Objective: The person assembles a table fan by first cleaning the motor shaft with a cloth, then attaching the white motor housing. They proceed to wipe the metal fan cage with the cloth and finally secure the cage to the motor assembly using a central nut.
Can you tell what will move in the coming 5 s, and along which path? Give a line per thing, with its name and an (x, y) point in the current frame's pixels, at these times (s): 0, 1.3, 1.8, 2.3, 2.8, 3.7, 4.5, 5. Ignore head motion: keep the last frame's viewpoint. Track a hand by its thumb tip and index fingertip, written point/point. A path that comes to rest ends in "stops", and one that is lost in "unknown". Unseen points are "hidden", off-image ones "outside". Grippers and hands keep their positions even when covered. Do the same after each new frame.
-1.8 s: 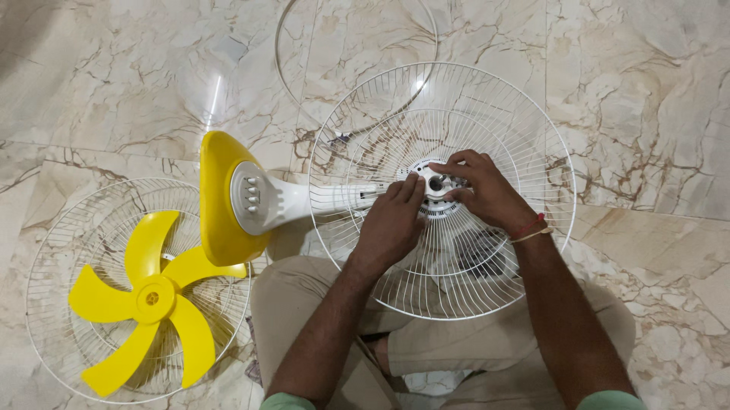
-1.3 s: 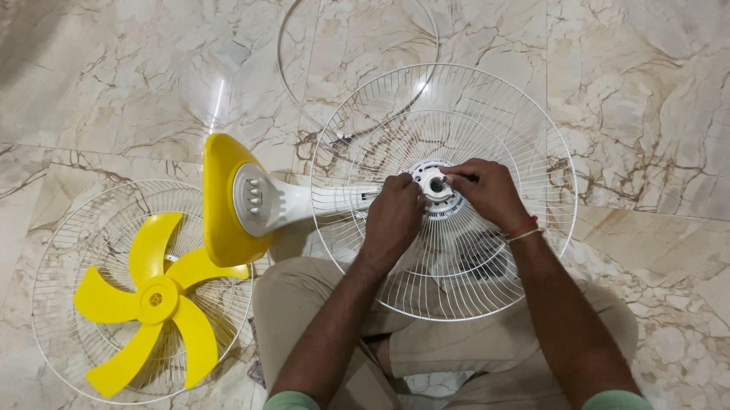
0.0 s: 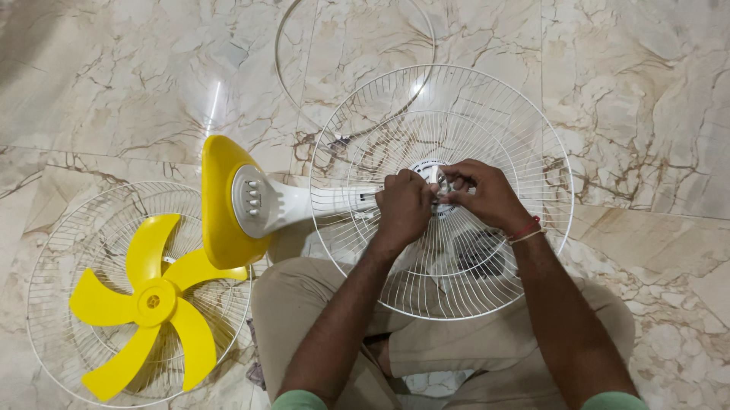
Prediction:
left hand: (434, 190)/(425, 195) (433, 200)/(430, 174) (432, 200)/(429, 172) (430, 196)/(434, 171) (428, 196)/(433, 172) (437, 203)/(433, 171) (430, 208)/(429, 178) (433, 215)/(425, 175)
right hand: (441, 203)/(438, 172) (438, 207)/(434, 166) (438, 208)/(432, 167) (451, 182)/(447, 170) (449, 185)/(440, 167) (449, 192)/(446, 175) (453, 191)/(447, 174) (438, 214)/(448, 168)

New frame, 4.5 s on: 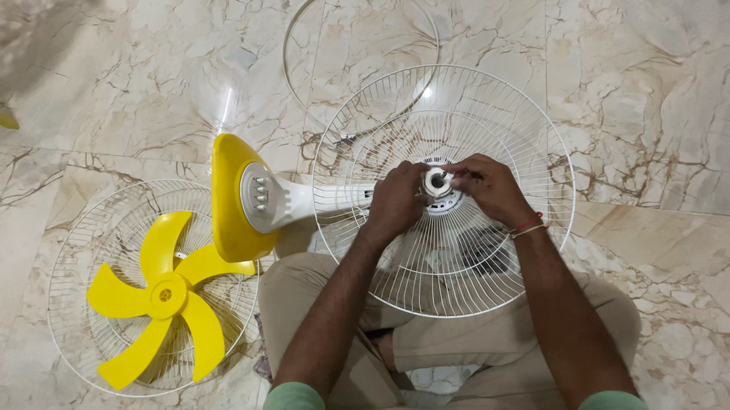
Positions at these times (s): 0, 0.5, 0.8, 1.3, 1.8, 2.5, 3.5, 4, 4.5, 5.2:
left hand: (429, 202)/(428, 172) (432, 209)/(424, 170) (429, 201)/(428, 168) (430, 195)/(431, 168) (426, 194)/(422, 176) (431, 178)/(422, 194) (428, 175)/(417, 183) (425, 176)/(420, 176) stops
right hand: (451, 185)/(445, 168) (436, 208)/(446, 162) (438, 205)/(439, 164) (441, 204)/(435, 163) (442, 206)/(439, 165) (448, 194)/(445, 167) (438, 206)/(441, 170) stops

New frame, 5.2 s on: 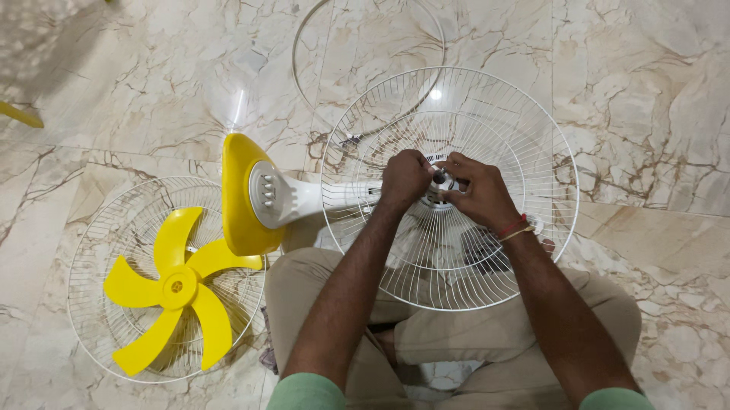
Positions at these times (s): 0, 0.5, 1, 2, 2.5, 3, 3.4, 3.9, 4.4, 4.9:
right hand: (441, 201)/(437, 162) (439, 204)/(435, 166) (445, 171)/(452, 173) (451, 175)/(449, 169) (439, 193)/(451, 176) (445, 184)/(455, 182) (444, 173)/(455, 180) (439, 198)/(453, 183) (434, 198)/(454, 182) (436, 192)/(430, 163)

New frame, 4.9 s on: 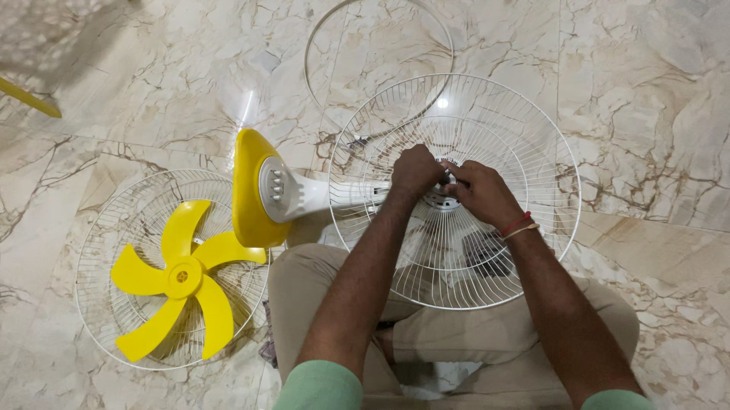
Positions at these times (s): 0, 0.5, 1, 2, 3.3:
left hand: (448, 173)/(428, 173) (443, 172)/(430, 174) (444, 198)/(432, 170) (440, 193)/(440, 157) (422, 197)/(410, 155)
right hand: (444, 192)/(439, 163) (450, 195)/(458, 176) (454, 186)/(460, 178) (450, 193)/(464, 192) (454, 204)/(452, 164)

